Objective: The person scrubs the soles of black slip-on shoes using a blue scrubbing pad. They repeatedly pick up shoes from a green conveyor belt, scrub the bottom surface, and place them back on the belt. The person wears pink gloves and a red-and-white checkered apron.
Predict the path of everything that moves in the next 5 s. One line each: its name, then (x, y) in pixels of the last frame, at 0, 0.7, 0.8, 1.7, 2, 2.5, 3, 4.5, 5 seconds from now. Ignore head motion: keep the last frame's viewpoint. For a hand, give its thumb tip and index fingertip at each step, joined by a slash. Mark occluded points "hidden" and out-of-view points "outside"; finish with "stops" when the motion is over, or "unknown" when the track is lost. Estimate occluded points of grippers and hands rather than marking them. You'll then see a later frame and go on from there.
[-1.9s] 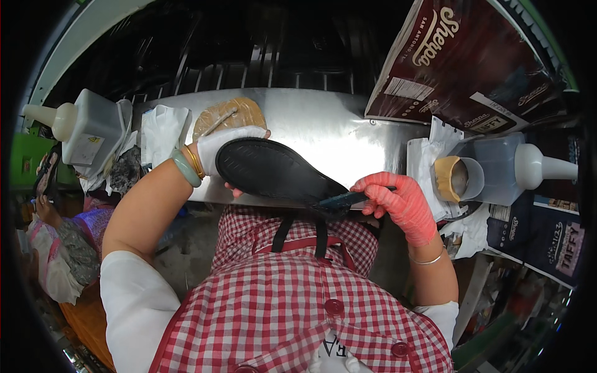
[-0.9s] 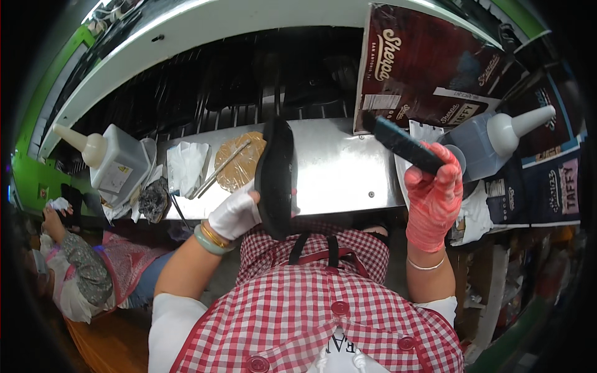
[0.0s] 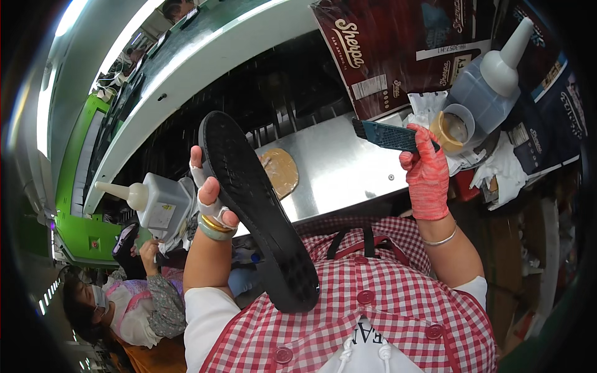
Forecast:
blue scrubbing brush: (388, 136) (386, 136) (388, 139) (437, 135) (468, 130) (465, 131) (418, 159) (334, 210) (318, 218)
black shoe sole: (258, 213) (234, 6) stops
black shoe sole: hidden (100, 98) (100, 98) (121, 101) (169, 111) (323, 163) (338, 168) (314, 170) (319, 209)
left hand: (232, 224)/(205, 185) (200, 14)/(241, 4) (250, 41)/(277, 38) (118, 95)/(122, 94) (204, 153)/(180, 128) (313, 200)/(324, 177) (294, 177)/(338, 173) (287, 174)/(331, 160) (309, 172)/(356, 188)
right hand: (426, 132)/(410, 128) (421, 133)/(411, 132) (420, 138)/(410, 136) (466, 132)/(457, 134) (481, 126)/(479, 125) (480, 122)/(478, 125) (449, 142)/(438, 143) (348, 197)/(344, 195) (319, 198)/(322, 201)

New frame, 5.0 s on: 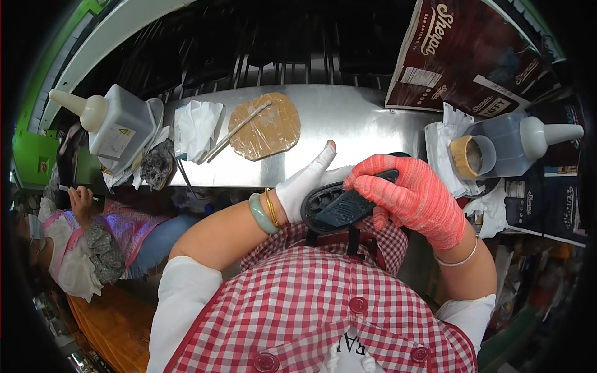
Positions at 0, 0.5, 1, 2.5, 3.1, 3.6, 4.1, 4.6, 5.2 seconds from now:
blue scrubbing brush: (345, 207) (352, 218) (416, 199) (383, 162) (408, 127) (389, 157) (365, 190) (331, 197) (308, 160)
black shoe sole: (353, 197) (350, 219) (351, 188) (347, 134) (348, 143) (347, 142) (344, 143) (345, 165) (309, 168)
left hand: (329, 139)/(369, 174) (336, 147)/(365, 201) (334, 149)/(354, 166) (324, 165)/(361, 148) (325, 193)/(359, 161) (322, 177)/(358, 159) (306, 154)/(353, 153) (296, 150)/(335, 151) (287, 130)/(312, 156)
right hand: (361, 184)/(351, 185) (371, 197)/(362, 199) (457, 186)/(442, 183) (420, 161)/(403, 150) (442, 128)/(428, 119) (422, 151)/(405, 147) (393, 182)/(380, 179) (358, 178)/(343, 180) (322, 140)/(317, 146)

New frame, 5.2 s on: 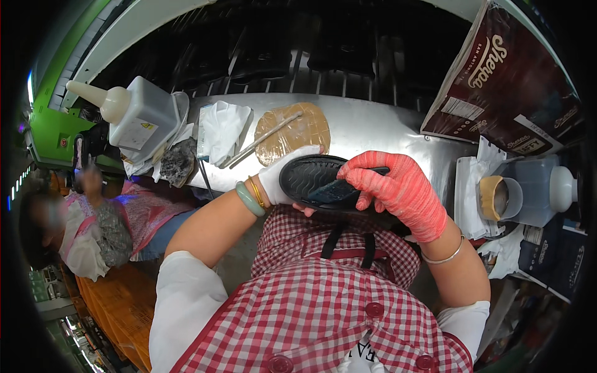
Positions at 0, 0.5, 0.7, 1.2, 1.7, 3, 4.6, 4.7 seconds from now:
blue scrubbing brush: (334, 191) (358, 190) (370, 194) (392, 193) (371, 216) (472, 163) (508, 197) (508, 199)
black shoe sole: (334, 186) (332, 187) (332, 187) (335, 185) (345, 183) outside stops
black shoe sole: hidden hidden hidden hidden hidden (129, 8) (378, 186) (377, 190)
left hand: (317, 146)/(339, 177) (318, 146)/(331, 175) (313, 134)/(328, 168) (319, 143)/(336, 173) (316, 155)/(340, 188) outside (376, 222)/(385, 184) (367, 222)/(382, 185)
right hand: (351, 174)/(346, 175) (374, 172)/(367, 174) (392, 178)/(385, 179) (418, 208)/(410, 194) (394, 250)/(395, 229) (464, 208)/(482, 188) (523, 230)/(525, 215) (525, 227)/(526, 213)

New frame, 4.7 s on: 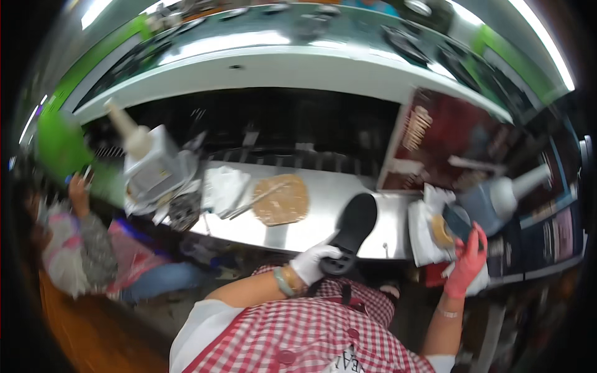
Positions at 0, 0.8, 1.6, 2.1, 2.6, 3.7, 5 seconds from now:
blue scrubbing brush: (457, 223) (464, 233) (384, 225) (365, 243) (351, 261) (339, 274) (460, 235)
black shoe sole: (350, 234) (366, 226) (357, 225) (352, 217) (353, 222) (340, 278) (339, 218)
left hand: (343, 256)/(353, 233) (345, 229)/(359, 220) (316, 217)/(353, 223) (310, 212)/(347, 209) (316, 209)/(354, 213) (336, 222)/(355, 268) (310, 219)/(335, 225)
right hand: (477, 237)/(476, 228) (478, 229)/(474, 228) (410, 221)/(400, 218) (386, 238)/(378, 236) (368, 260)/(365, 255) (355, 263)/(349, 262) (477, 231)/(472, 232)

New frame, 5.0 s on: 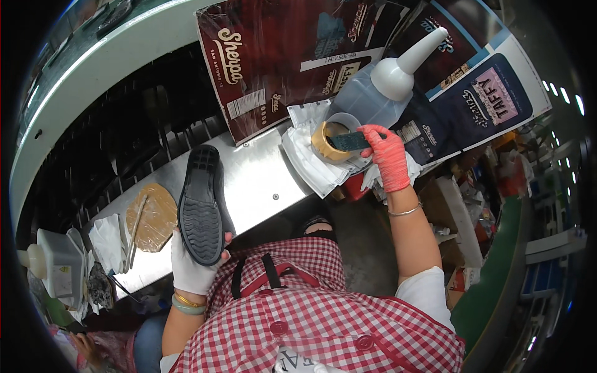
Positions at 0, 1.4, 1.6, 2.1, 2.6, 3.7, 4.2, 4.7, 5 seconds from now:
blue scrubbing brush: (350, 141) (226, 160) (222, 171) (223, 234) (210, 263) (198, 235) (234, 225) (194, 246) (218, 217)
black shoe sole: (201, 205) (218, 203) (219, 204) (220, 198) (238, 209) (219, 232) (220, 230) (217, 232) (217, 219)
left hand: (176, 227)/(202, 215) (205, 263)/(239, 223) (202, 262)/(238, 224) (182, 237)/(218, 212) (179, 229)/(214, 214) (172, 203)/(194, 232) (171, 204)/(191, 228) (173, 216)/(192, 220) (170, 236)/(198, 229)
right hand: (368, 127)/(363, 130) (256, 138)/(244, 139) (249, 148)/(239, 152) (241, 215)/(233, 217) (220, 246)/(216, 244) (202, 216)/(202, 220) (247, 206)/(247, 208) (230, 264)/(214, 251) (265, 218)/(254, 200)

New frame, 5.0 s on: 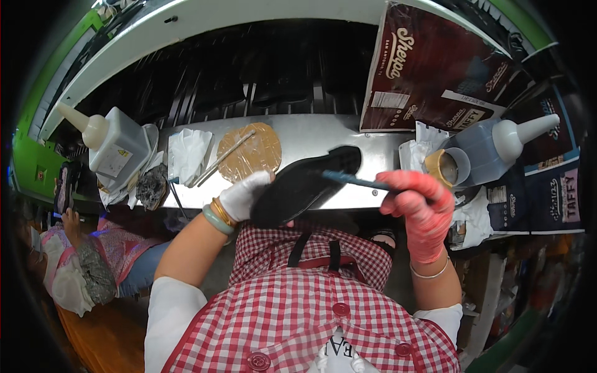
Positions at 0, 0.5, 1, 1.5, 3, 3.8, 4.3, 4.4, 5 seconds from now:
blue scrubbing brush: (354, 180) (401, 153) (389, 135) (363, 152) (343, 154) (458, 175) (455, 182) (439, 183) (362, 180)
black shoe sole: (303, 186) (249, 199) (240, 172) outside outside outside hidden hidden hidden
black shoe sole: hidden (120, 20) (120, 20) (120, 20) outside (337, 171) stops
left hand: (274, 175)/(300, 184) (239, 163)/(244, 112) (245, 131)/(239, 84) outside (105, 24)/(104, 24) (326, 202)/(337, 172) (311, 169)/(338, 170) (302, 164)/(338, 170) (284, 164)/(331, 166)
right hand: (398, 202)/(393, 183) (439, 156)/(428, 150) (426, 145)/(412, 138) (367, 183)/(374, 166) (342, 186)/(349, 169) (471, 173)/(468, 171) (478, 181)/(470, 180) (468, 181)/(457, 178) (392, 168)/(379, 171)

